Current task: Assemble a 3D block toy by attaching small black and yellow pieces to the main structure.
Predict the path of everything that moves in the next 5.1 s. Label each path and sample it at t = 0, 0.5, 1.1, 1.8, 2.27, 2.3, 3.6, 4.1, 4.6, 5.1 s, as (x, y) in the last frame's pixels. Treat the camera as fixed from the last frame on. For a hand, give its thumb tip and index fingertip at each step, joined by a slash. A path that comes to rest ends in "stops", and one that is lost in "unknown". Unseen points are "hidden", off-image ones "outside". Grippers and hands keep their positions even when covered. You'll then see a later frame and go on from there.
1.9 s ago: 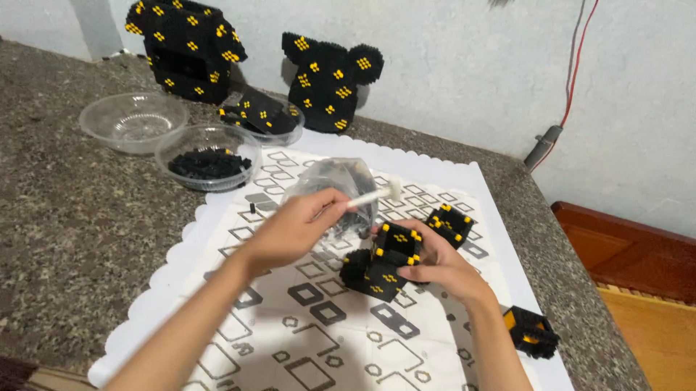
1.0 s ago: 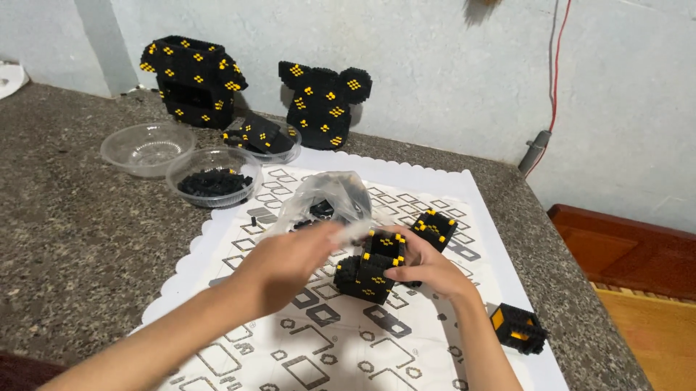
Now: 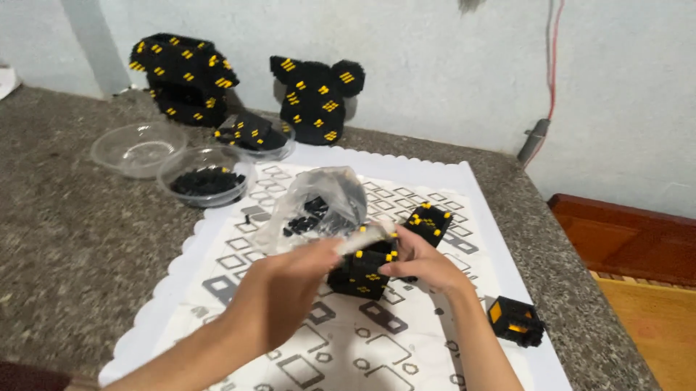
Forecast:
small white plastic mallet: (359, 241) (356, 242) (345, 225) (346, 252) (345, 248) (337, 238) hidden hidden hidden hidden
left hand: (320, 267)/(341, 261) (319, 264)/(336, 243) (330, 247)/(332, 244) (307, 283)/(310, 280) (305, 273)/(317, 255) (315, 260)/(321, 237) (352, 231)/(358, 221) (357, 226)/(371, 220) (355, 228)/(365, 228) (334, 240)/(350, 228)
right hand: (380, 267)/(367, 226) (380, 270)/(367, 226) (378, 273)/(364, 230) (378, 271)/(366, 229) (378, 275)/(368, 226) (378, 276)/(369, 226) (374, 292)/(375, 231) (370, 290)/(365, 230) (352, 293)/(364, 245) (370, 236)/(355, 243)

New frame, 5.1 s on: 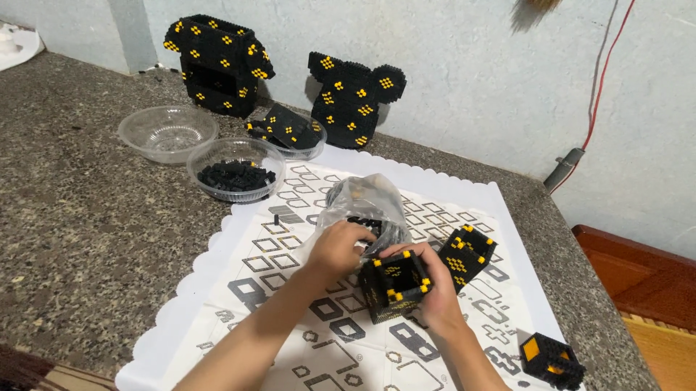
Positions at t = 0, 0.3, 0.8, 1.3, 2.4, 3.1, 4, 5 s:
black and yellow hollow block leg section: (394, 286) (404, 292) (406, 299) (408, 314) (408, 305) (394, 319) (364, 309) (395, 270)
right hand: (411, 256)/(391, 260) (468, 256)/(417, 267) (469, 248)/(414, 284) (392, 286)/(390, 293) (444, 242)/(384, 277) (390, 288)/(375, 292) outside/(332, 281) (421, 275)/(410, 238)

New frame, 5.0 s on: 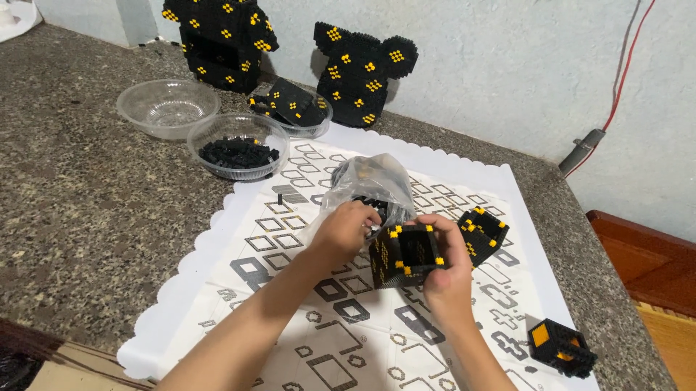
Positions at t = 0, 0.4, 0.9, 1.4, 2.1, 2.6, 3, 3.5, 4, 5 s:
black and yellow hollow block leg section: (403, 255) (410, 261) (402, 258) (400, 266) (399, 270) (399, 271) (401, 275) (399, 272) (397, 277) (399, 278)
left hand: (363, 232)/(379, 226) (358, 225)/(382, 220) (382, 241)/(389, 230) (381, 238)/(394, 232) (368, 239)/(390, 231) (366, 247)/(388, 228) (387, 239)/(390, 230) (369, 240)/(386, 223) (373, 234)/(384, 231) (368, 244)/(391, 238)
right hand: (430, 261)/(419, 223) (476, 243)/(418, 227) (396, 266)/(403, 221) (409, 281)/(403, 234) (407, 294)/(412, 253) (410, 292)/(412, 249) (389, 304)/(393, 225) (400, 287)/(399, 233) (398, 312)/(397, 243) (403, 295)/(400, 233)

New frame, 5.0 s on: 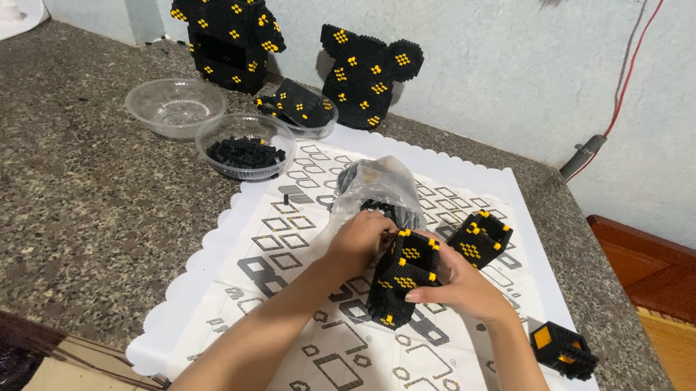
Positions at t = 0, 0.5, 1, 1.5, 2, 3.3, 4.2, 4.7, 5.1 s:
left hand: (370, 244)/(393, 238) (373, 232)/(394, 231) (374, 233)/(398, 227) (385, 237)/(403, 233) (404, 222)/(404, 207) (388, 219)/(387, 216) (404, 223)/(408, 226) (401, 224)/(404, 229) (407, 237)/(411, 230)
right hand: (406, 294)/(403, 233) (407, 294)/(403, 235) (407, 293)/(404, 233) (406, 291)/(403, 233) (403, 291)/(404, 229) (399, 302)/(398, 236) (398, 303)/(396, 241) (401, 304)/(397, 250) (405, 297)/(404, 240)

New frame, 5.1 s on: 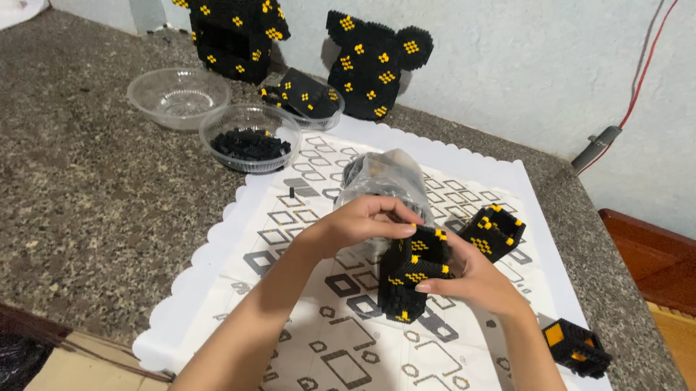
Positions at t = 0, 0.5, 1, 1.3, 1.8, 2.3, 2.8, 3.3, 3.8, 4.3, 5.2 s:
black and yellow hollow block leg section: (413, 273) (409, 266) (407, 257) (416, 256) (424, 265) (425, 268) (425, 270) (425, 269) (428, 269) (426, 269) (421, 256)
left hand: (417, 230)/(420, 223) (415, 220)/(421, 216) (410, 201)/(435, 212) (406, 188)/(437, 221) (415, 191)/(427, 218) (413, 189)/(427, 247) (411, 204)/(435, 237) (412, 204)/(408, 248) (418, 200)/(420, 251) (422, 199)/(428, 249) (390, 177)/(422, 208)
right hand: (414, 291)/(412, 233) (414, 289)/(417, 238) (403, 267)/(429, 214) (443, 229)/(438, 234) (448, 244)/(462, 244) (450, 251)/(465, 272) (452, 258)/(471, 278) (473, 275)/(467, 273) (449, 255)/(461, 282) (453, 261)/(462, 269) (421, 285)/(424, 228)

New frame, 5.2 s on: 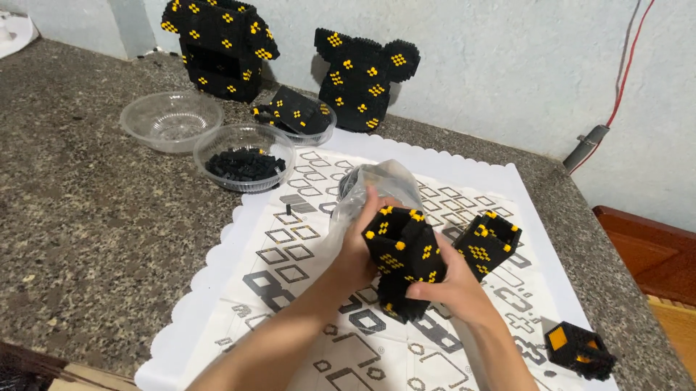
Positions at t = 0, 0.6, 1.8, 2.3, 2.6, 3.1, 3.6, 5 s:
black and yellow hollow block leg section: (405, 261) (436, 251) (437, 252) (438, 251) (438, 249) (435, 253) (434, 254) (429, 257)
left hand: (370, 185)/(402, 214) (399, 243)/(419, 202) (400, 239)/(421, 212) (393, 243)/(423, 218) (395, 242)/(423, 212) (397, 228)/(415, 223) (397, 226)/(414, 222) (392, 235)/(411, 230)
right hand: (405, 288)/(407, 233) (420, 279)/(449, 226) (423, 276)/(452, 216) (422, 277)/(450, 217) (424, 273)/(450, 217) (421, 278)/(443, 222) (420, 278)/(443, 223) (416, 279)/(433, 228)

